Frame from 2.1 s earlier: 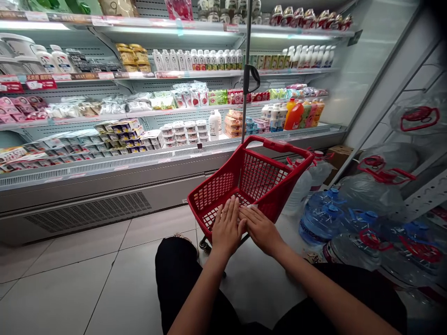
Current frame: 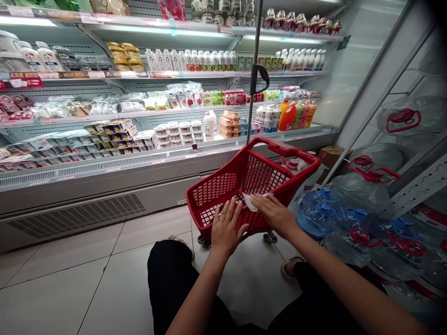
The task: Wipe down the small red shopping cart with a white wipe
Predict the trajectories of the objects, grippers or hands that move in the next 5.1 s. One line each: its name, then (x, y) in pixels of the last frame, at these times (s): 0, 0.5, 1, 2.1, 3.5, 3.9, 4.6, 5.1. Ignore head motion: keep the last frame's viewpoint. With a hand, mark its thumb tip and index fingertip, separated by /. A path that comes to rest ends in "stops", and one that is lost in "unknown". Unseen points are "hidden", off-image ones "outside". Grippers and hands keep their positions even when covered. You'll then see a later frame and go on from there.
small red shopping cart: (248, 194) (250, 192) (250, 193) (254, 188) (248, 187) (247, 186) (253, 186) (256, 185)
white wipe: (251, 201) (255, 204) (271, 189) (279, 183) (258, 216) (263, 221) (279, 222) (269, 225)
left hand: (247, 224)/(242, 203) (252, 226)/(246, 203) (251, 225)/(246, 203) (235, 223)/(231, 203) (243, 229)/(241, 205) (243, 230)/(241, 206) (246, 227)/(245, 206) (248, 228)/(250, 201)
right hand: (266, 210)/(251, 198) (256, 214)/(245, 201) (276, 200)/(266, 186) (289, 190)/(278, 176) (268, 227)/(258, 211) (249, 234)/(242, 216) (267, 232)/(262, 214) (261, 240)/(254, 223)

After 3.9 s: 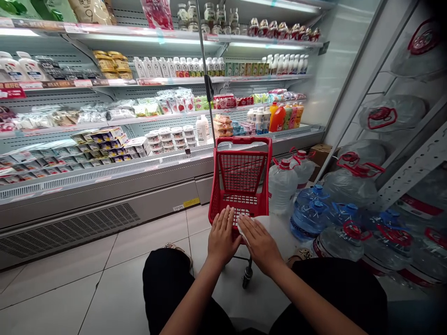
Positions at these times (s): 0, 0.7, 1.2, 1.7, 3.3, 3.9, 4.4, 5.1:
small red shopping cart: (241, 189) (247, 189) (250, 187) (253, 190) (237, 193) (239, 195) (240, 192) (242, 191)
white wipe: (258, 223) (273, 223) (264, 226) (289, 226) (276, 206) (275, 205) (210, 193) (240, 199)
left hand: (239, 233)/(236, 209) (242, 231)/(240, 209) (244, 231)/(244, 204) (259, 232)/(253, 205) (243, 212)/(235, 192) (230, 204)/(223, 186) (240, 207)/(232, 183) (239, 209)/(233, 192)
right hand: (245, 237)/(237, 220) (263, 234)/(257, 216) (257, 243)/(249, 225) (276, 234)/(274, 215) (270, 212)/(269, 196) (267, 211)/(265, 195) (215, 211)/(208, 195) (238, 210)/(231, 194)

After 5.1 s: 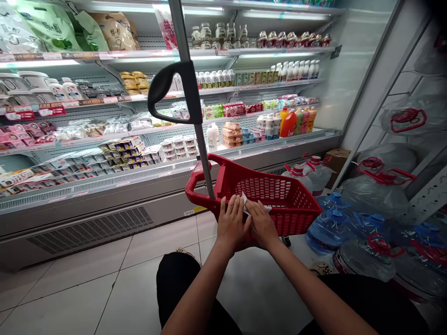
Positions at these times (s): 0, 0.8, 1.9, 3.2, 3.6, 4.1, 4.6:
small red shopping cart: (253, 197) (252, 200) (249, 199) (242, 200) stops
white wipe: (251, 205) (258, 209) (294, 234) (283, 226) (275, 234) (284, 238) (262, 252)
left hand: (250, 215)/(244, 198) (246, 213)/(242, 199) (256, 212)/(243, 197) (247, 223)/(248, 204) (243, 218)/(242, 203) (249, 235)/(244, 214) (253, 233)/(245, 213)
right hand: (249, 216)/(243, 200) (258, 218)/(252, 201) (301, 247)/(292, 227) (297, 239)/(281, 224) (279, 249)/(267, 230) (294, 254)/(277, 239) (272, 266)/(254, 249)

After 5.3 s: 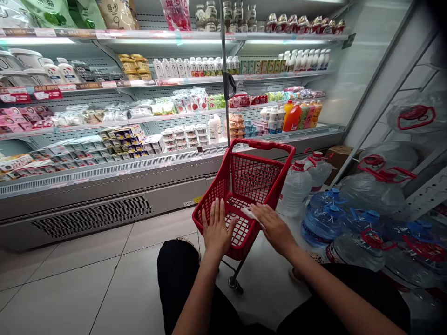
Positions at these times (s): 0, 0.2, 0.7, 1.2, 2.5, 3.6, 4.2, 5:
small red shopping cart: (246, 197) (247, 195) (249, 193) (254, 193) (263, 195) stops
white wipe: (249, 213) (253, 224) (257, 203) (264, 186) (312, 193) (306, 190) (289, 195) (284, 197)
left hand: (235, 220)/(224, 201) (253, 230)/(242, 208) (238, 224)/(230, 204) (234, 220)/(230, 202) (251, 220)/(247, 201) (235, 223)/(234, 205) (229, 227)/(236, 209) (244, 232)/(234, 204)
right hand: (262, 222)/(250, 208) (255, 241)/(242, 227) (271, 215)/(258, 203) (275, 202)/(261, 187) (299, 208)/(287, 192) (300, 207)/(286, 191) (289, 211)/(276, 196) (284, 209)/(273, 194)

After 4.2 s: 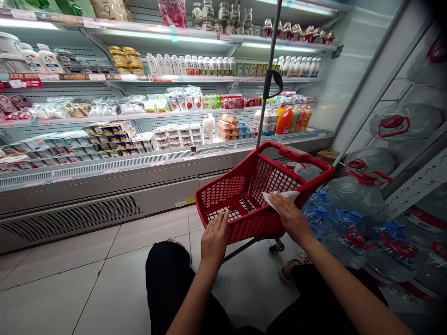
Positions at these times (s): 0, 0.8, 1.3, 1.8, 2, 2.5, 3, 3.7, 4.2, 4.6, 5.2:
small red shopping cart: (258, 197) (256, 197) (252, 203) (250, 205) (251, 195) (250, 183) (250, 185) (255, 183) (257, 182) (253, 181) (250, 184)
white wipe: (281, 197) (277, 198) (269, 224) (271, 226) (274, 206) (270, 209) (278, 212) (291, 206) (268, 210) (290, 204) (291, 212)
left hand: (222, 229)/(229, 211) (237, 234)/(227, 206) (266, 288)/(254, 241) (266, 282)/(259, 235) (270, 251)/(260, 215) (251, 221)/(245, 195) (244, 236)/(248, 215) (244, 219)/(249, 201) (245, 219)/(248, 201) (254, 227)/(255, 207) (247, 213)/(256, 195)
right hand: (281, 213)/(268, 198) (276, 211)/(266, 196) (270, 243)/(262, 223) (278, 241)/(266, 223) (277, 218)/(266, 205) (277, 223)/(264, 210) (286, 227)/(278, 210) (291, 223)/(287, 206) (265, 225)/(259, 209) (290, 215)/(287, 201) (287, 224)/(284, 207)

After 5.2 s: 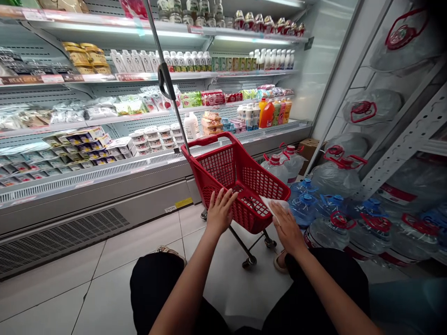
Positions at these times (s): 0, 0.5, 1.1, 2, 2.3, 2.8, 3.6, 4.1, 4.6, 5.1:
small red shopping cart: (234, 183) (229, 188) (232, 190) (236, 191) stops
white wipe: (276, 207) (267, 212) (255, 205) (241, 202) (286, 205) (245, 204) (223, 204) (224, 202) (282, 210) (264, 206)
left hand: (234, 214)/(240, 194) (236, 219)/(242, 199) (235, 216)/(240, 195) (228, 215)/(232, 192) (227, 218)/(233, 193) (223, 213)/(227, 193) (207, 211)/(211, 191) (207, 208)/(211, 187) (212, 214)/(220, 194) (220, 216)/(227, 195)
right hand: (273, 219)/(269, 203) (263, 225)/(258, 207) (250, 215)/(246, 198) (232, 214)/(228, 196) (278, 215)/(275, 198) (242, 218)/(235, 200) (229, 216)/(216, 197) (219, 215)/(210, 194) (273, 217)/(268, 199) (259, 215)/(254, 199)

